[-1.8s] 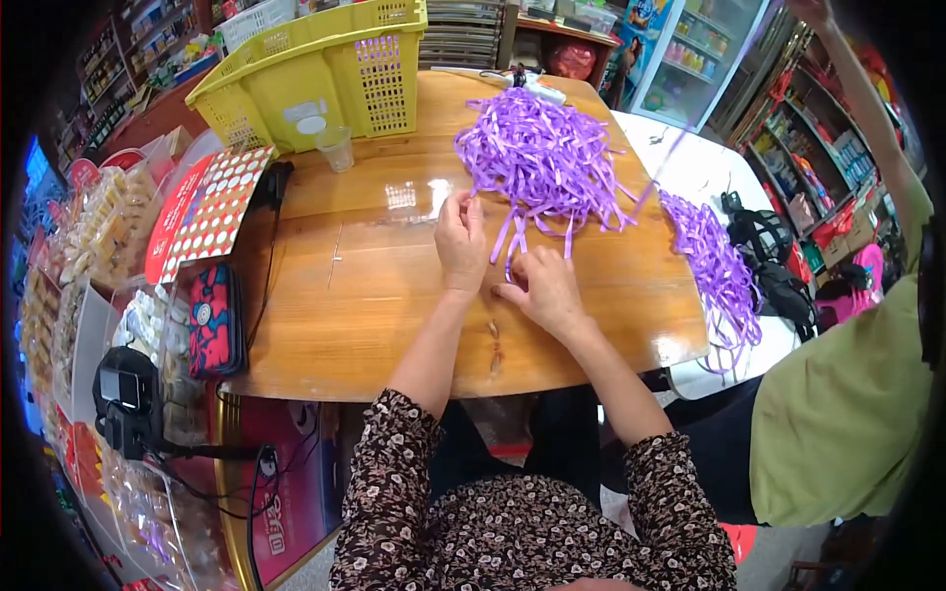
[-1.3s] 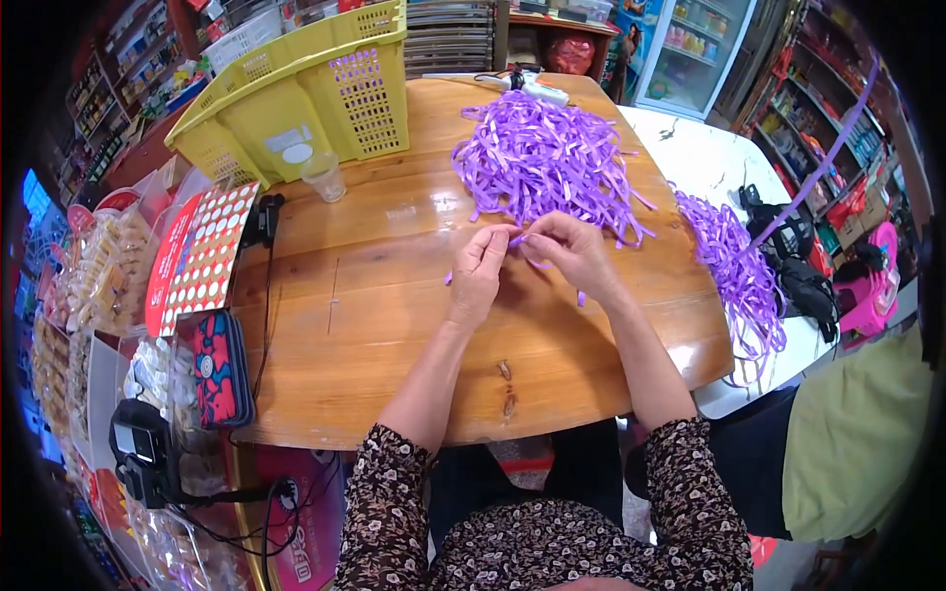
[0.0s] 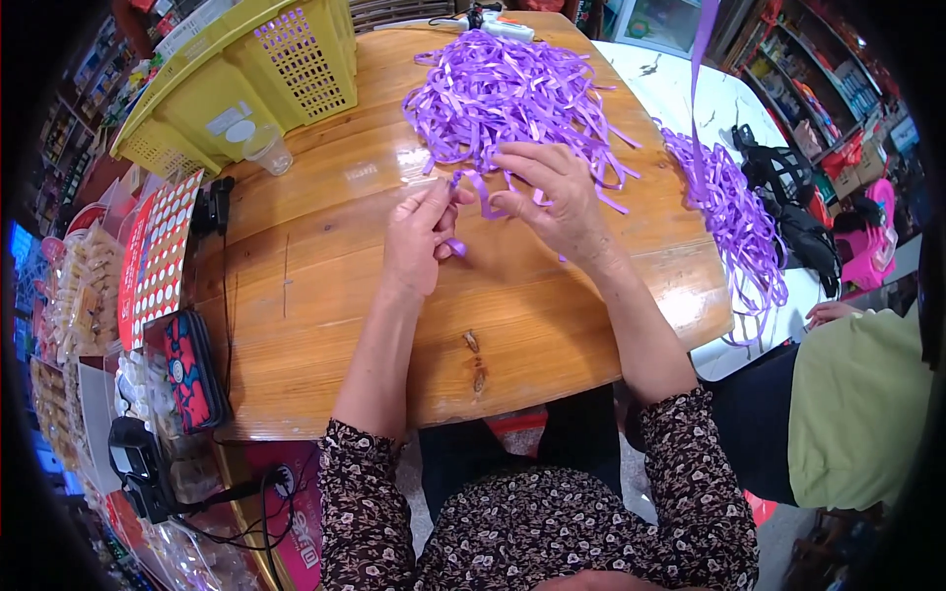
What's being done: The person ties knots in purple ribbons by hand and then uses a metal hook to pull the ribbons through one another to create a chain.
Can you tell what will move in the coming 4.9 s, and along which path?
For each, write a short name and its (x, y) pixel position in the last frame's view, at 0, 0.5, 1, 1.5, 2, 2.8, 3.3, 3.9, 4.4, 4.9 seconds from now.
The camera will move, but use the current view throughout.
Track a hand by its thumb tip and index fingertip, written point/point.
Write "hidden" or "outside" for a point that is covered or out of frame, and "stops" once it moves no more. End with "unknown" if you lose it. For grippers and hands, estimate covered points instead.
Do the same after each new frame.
purple ribbon: (471, 180) (478, 207) (461, 229) (465, 209) (476, 209) (465, 168) (470, 138) (479, 172) (491, 179) (489, 182)
purple ribbon: (698, 74) (698, 74) (698, 74) (698, 74) (698, 74) (504, 248) (475, 216) (472, 222) (498, 224) (497, 228)
left hand: (442, 181)/(462, 201) (464, 191)/(479, 205) (455, 193)/(452, 191) (451, 178)/(452, 173) (459, 179)/(499, 193) (417, 175)/(437, 179) (345, 169)/(357, 173) (327, 175)/(343, 179) (368, 168)/(396, 148) (369, 171)/(395, 144)
right hand: (506, 192)/(508, 161) (486, 215)/(483, 193) (596, 153)/(562, 117) (508, 199)/(476, 204) (483, 220)/(461, 224) (578, 137)/(556, 164) (659, 122)/(644, 138) (681, 127)/(666, 119) (626, 127)/(615, 115) (581, 134)/(557, 130)

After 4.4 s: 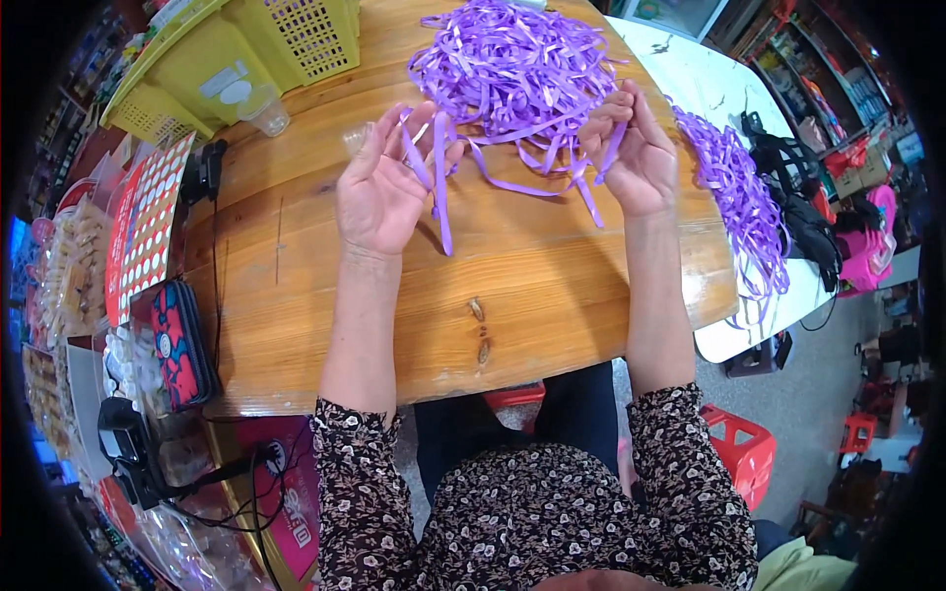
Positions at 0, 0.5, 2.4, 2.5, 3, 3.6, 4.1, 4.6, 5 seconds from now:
purple ribbon: (506, 137) (504, 140) (529, 176) (537, 172) (535, 176) (511, 189) (536, 204) (547, 203) (524, 177)
purple ribbon: (510, 186) (511, 189) (499, 156) (459, 146) stops
left hand: (371, 124)/(402, 105) (373, 126)/(401, 99) (497, 168)/(491, 137) (516, 181)/(513, 147) (514, 195)/(543, 162) (517, 189)/(527, 173) (523, 187)/(532, 182) (538, 201)/(544, 198) (504, 176)/(510, 177)
right hand: (644, 97)/(635, 84) (599, 100)/(574, 93) (584, 105)/(559, 109) (574, 107)/(552, 114) (548, 120)/(526, 125) (498, 157)/(483, 157) (612, 95)/(598, 115) (629, 101)/(621, 115) (580, 104)/(548, 117)

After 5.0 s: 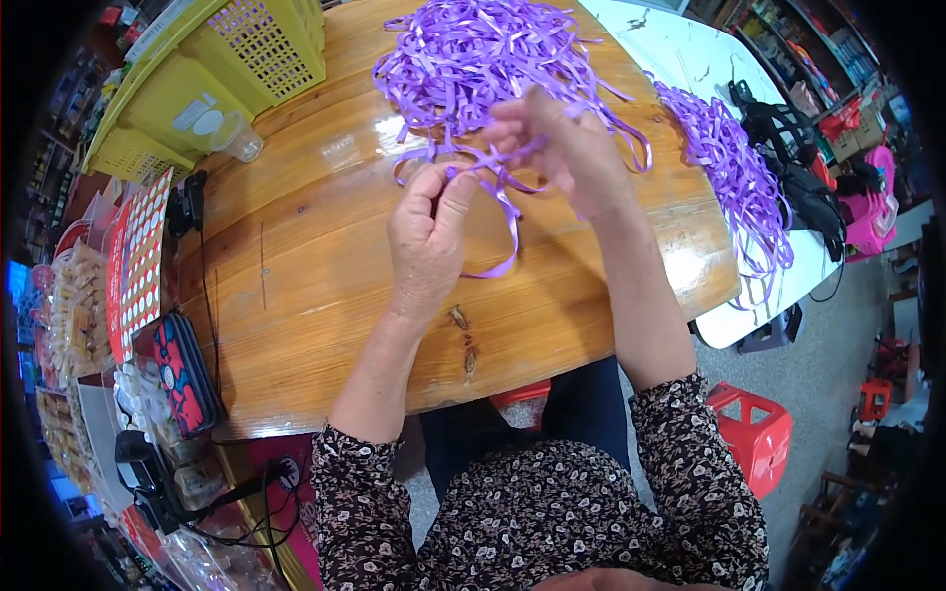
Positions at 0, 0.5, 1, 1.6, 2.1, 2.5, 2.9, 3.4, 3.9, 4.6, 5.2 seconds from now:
purple ribbon: (491, 177) (482, 195) (474, 192) (478, 184) (474, 173) (479, 174) (473, 182) (474, 182) (473, 187) stops
left hand: (469, 180)/(477, 180) (456, 177)/(472, 171) (455, 181)/(462, 172) (467, 186)/(470, 172) (462, 187)/(463, 176) (462, 187)/(461, 178) (467, 190)/(461, 180) (470, 193)/(460, 177) (467, 198)/(460, 182) (471, 202)/(464, 191) (478, 205)/(468, 190)
right hand: (542, 93)/(511, 111) (465, 202)/(441, 161) (476, 183)/(461, 159) (494, 163)/(476, 141) (491, 173)/(475, 149) (498, 175)/(484, 145) (487, 188)/(475, 164) (492, 191)/(476, 166) (487, 189)/(481, 173) (482, 184)/(479, 181) (489, 192)/(480, 171)

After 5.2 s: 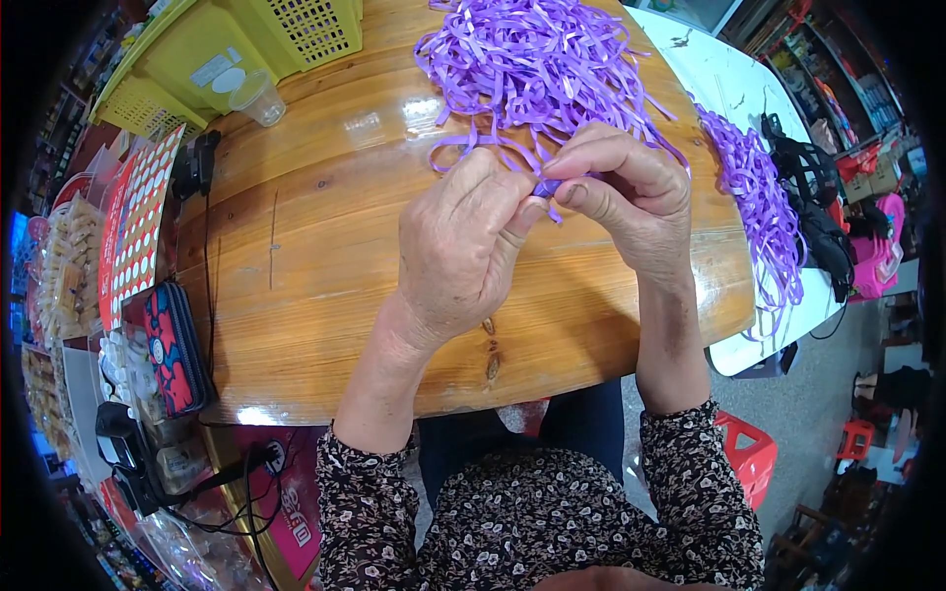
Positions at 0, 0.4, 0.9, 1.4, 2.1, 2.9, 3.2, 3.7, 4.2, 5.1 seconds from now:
purple ribbon: (545, 189) (530, 189) (525, 189) (521, 172) (529, 184) (542, 181) (539, 184) (540, 184) (539, 192) (545, 196)
left hand: (541, 207)/(532, 188) (532, 204)/(518, 191) (532, 198)/(530, 193) (495, 179)/(521, 187) (515, 186)/(528, 198) (533, 194)/(541, 218) (526, 191)/(539, 222) (530, 191)/(537, 213) (537, 199)/(531, 204) (541, 207)/(531, 207)
right hand: (558, 195)/(552, 171) (541, 197)/(543, 189) (546, 188)/(542, 188) (547, 169)/(511, 136) (538, 190)/(536, 164) (555, 192)/(537, 155) (550, 195)/(538, 147) (554, 196)/(549, 165) (550, 195)/(551, 175) (546, 170)/(546, 184)

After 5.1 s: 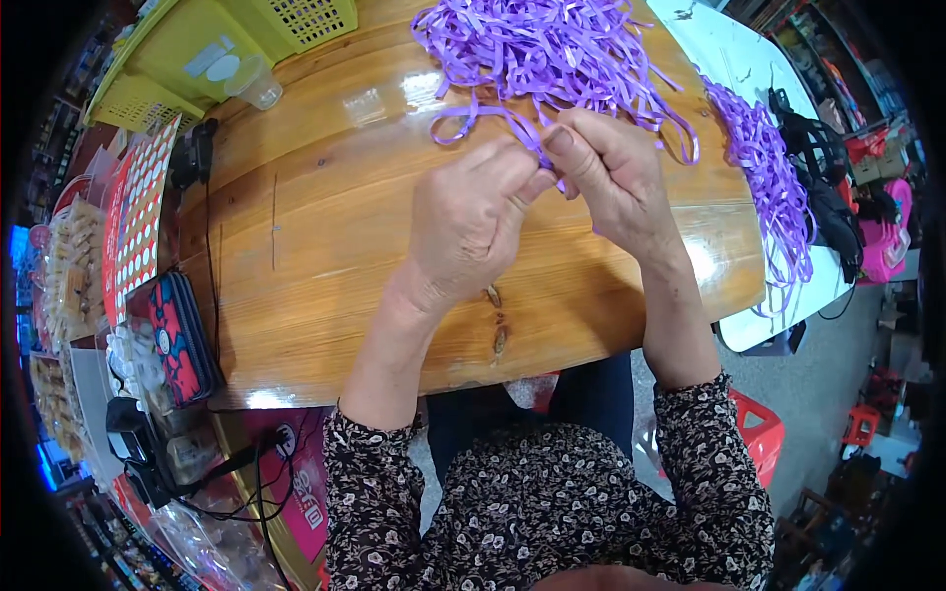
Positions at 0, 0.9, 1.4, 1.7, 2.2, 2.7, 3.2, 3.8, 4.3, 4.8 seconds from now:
purple ribbon: (548, 165) (537, 140) (527, 143) (529, 149) (528, 156) (536, 170) (534, 151) (533, 146) (523, 169) (506, 204)
left hand: (545, 176)/(534, 177) (530, 153)/(527, 145) (514, 154)/(511, 143) (520, 163)/(515, 146) (523, 169)/(515, 151) (520, 180)/(517, 164) (520, 159)/(516, 146) (513, 160)/(507, 141) (480, 140)/(481, 132) (422, 98)/(431, 97)
right hand: (549, 138)/(549, 153) (552, 149)/(544, 120) (542, 156)/(536, 124) (542, 160)/(540, 125) (543, 169)/(542, 141) (549, 179)/(549, 159) (540, 169)/(535, 121) (558, 157)/(555, 124) (551, 144)/(549, 118) (517, 152)/(510, 132)

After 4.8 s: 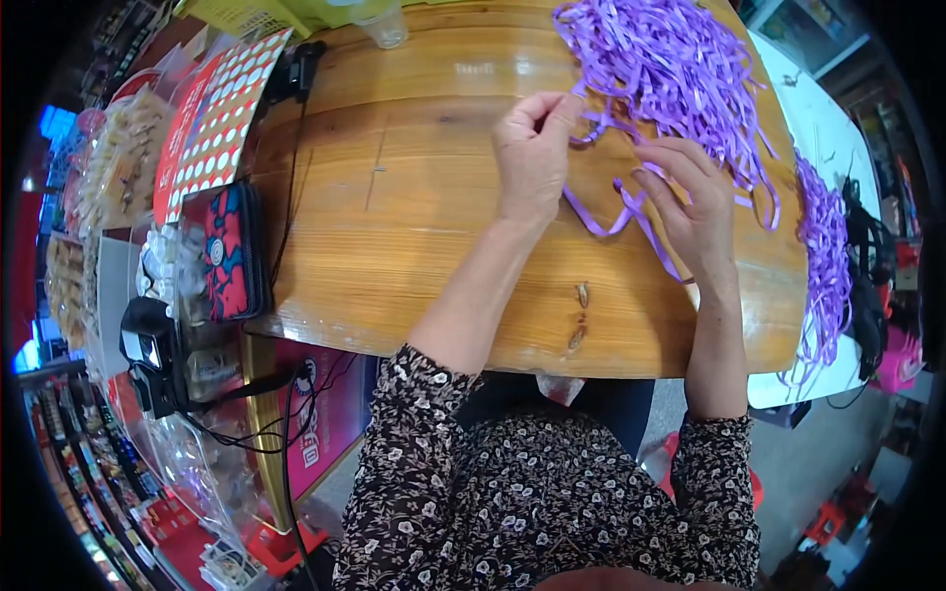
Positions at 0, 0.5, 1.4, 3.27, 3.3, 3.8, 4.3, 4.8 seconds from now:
purple ribbon: (621, 219) (602, 129) (604, 131) (613, 237) stops
thin metal hook: (377, 167) (378, 180) (381, 202) (407, 190) (403, 193) (407, 193) (398, 192) (398, 199)
left hand: (574, 96)/(580, 97) (597, 101)/(597, 113) (602, 110)/(602, 121) (628, 123)/(625, 135) (627, 123)/(623, 135) (626, 122)/(623, 139) (626, 120)/(619, 141) (621, 114)/(618, 133)
right hand: (643, 175)/(643, 156) (379, 172)/(378, 171) (394, 198)/(402, 188) (431, 188)/(436, 166) (428, 191)/(434, 170) (433, 191)/(443, 181) (417, 185)/(421, 176) (411, 195)/(420, 190)

